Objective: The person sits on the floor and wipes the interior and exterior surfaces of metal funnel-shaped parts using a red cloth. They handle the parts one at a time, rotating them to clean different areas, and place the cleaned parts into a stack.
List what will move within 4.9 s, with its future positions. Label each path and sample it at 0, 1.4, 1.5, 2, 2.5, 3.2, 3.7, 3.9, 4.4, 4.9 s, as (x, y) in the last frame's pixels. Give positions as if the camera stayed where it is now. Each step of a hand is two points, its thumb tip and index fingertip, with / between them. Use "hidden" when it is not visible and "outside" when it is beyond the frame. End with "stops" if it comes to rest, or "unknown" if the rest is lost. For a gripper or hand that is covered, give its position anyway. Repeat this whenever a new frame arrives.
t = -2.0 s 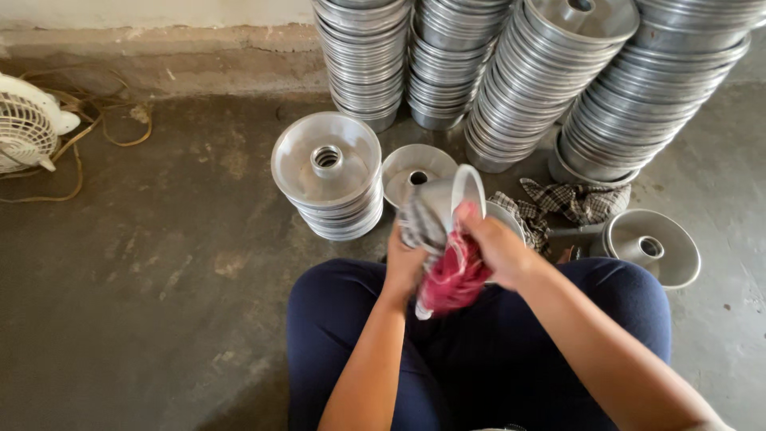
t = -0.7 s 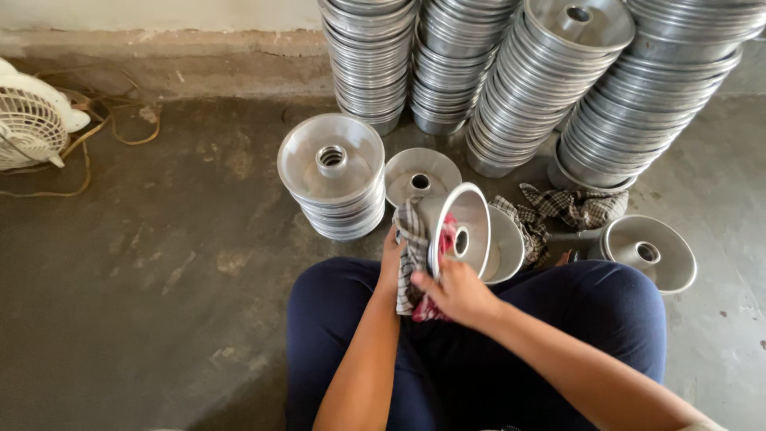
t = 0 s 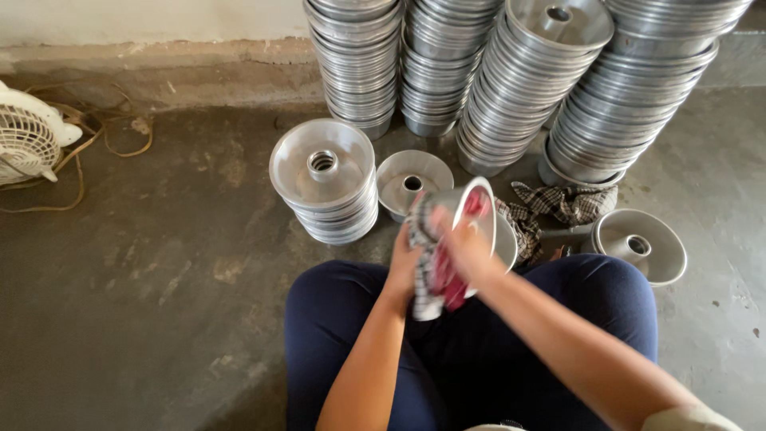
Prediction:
aluminium tube cake pan: (460, 227) (446, 240) (444, 237) (411, 214) (498, 201) (651, 248) (636, 244) stops
red cloth: (456, 261) (469, 234) (471, 236) (482, 247) (548, 241) (658, 297) (639, 252) (578, 206) (402, 183) (372, 173)
black-and-white checkered cloth: (425, 255) (419, 254) (420, 251) (395, 244) (442, 245) (511, 240) (499, 238) (472, 232) (341, 238) (298, 225)
left hand: (424, 234)/(420, 204) (426, 239)/(417, 206) (431, 240)/(419, 202) (390, 227)/(380, 206) (429, 211)/(454, 205) (493, 206)/(515, 209) (474, 197)/(495, 208) (451, 190)/(467, 196) (326, 201)/(299, 187) (275, 184)/(256, 189)
right hand: (438, 217)/(436, 236) (439, 261)/(429, 243) (444, 235)/(437, 221) (486, 214)/(469, 214) (547, 217)/(546, 200) (677, 282)/(688, 276) (648, 241)/(656, 230) (581, 188)/(588, 168) (377, 159)/(387, 138) (352, 165)/(371, 146)

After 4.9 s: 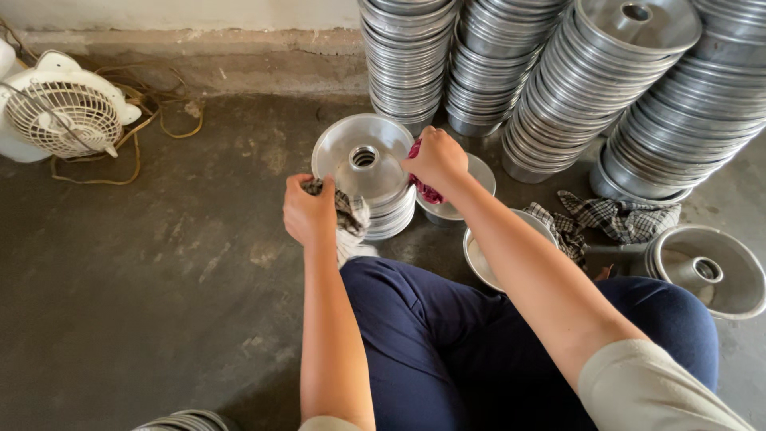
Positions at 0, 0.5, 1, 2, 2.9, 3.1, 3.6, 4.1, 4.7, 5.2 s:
aluminium tube cake pan: (363, 159) (368, 140) (503, 178) (528, 181) (488, 241) (477, 236) (482, 244) (466, 221) (485, 231) (481, 227)
red cloth: (423, 174) (450, 175) (562, 202) (570, 227) (506, 256) (493, 262) (502, 257) (482, 279) (494, 262) (491, 264)
black-and-white checkered cloth: (347, 220) (350, 222) (442, 248) (426, 254) (447, 256) (448, 249) (455, 251) (434, 243) (450, 250) (450, 252)
left hand: (328, 179)/(310, 182) (329, 166)/(322, 169) (421, 198)/(428, 203) (413, 211)/(439, 204) (464, 237)/(454, 211) (474, 247)/(453, 204) (479, 258)/(455, 204) (438, 230)/(434, 213) (462, 235)/(444, 206) (461, 234)/(443, 210)
right hand: (404, 164)/(424, 146) (423, 145)/(429, 137) (546, 201)/(556, 188) (570, 202)/(578, 197) (482, 253)/(474, 234) (474, 236)/(475, 224) (482, 230)/(480, 227) (482, 248)/(480, 252) (484, 264)/(482, 254) (484, 267)/(484, 259)

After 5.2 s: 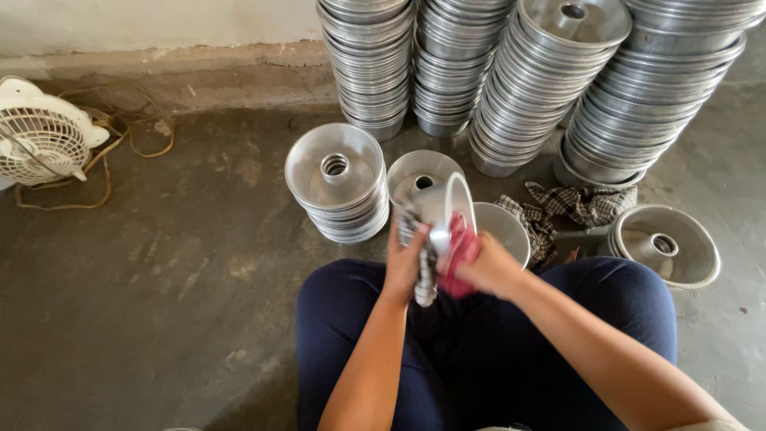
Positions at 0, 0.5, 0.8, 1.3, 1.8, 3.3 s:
aluminium tube cake pan: (444, 221) (452, 227) (456, 232) (461, 231) (457, 235) (447, 232)
red cloth: (458, 257) (450, 274) (451, 251) (460, 249) (458, 254) (438, 263)
right hand: (451, 261)/(451, 253) (448, 274)/(446, 263) (435, 268)/(436, 251) (441, 258)/(443, 251) (445, 262)/(447, 248) (430, 279)/(433, 255)

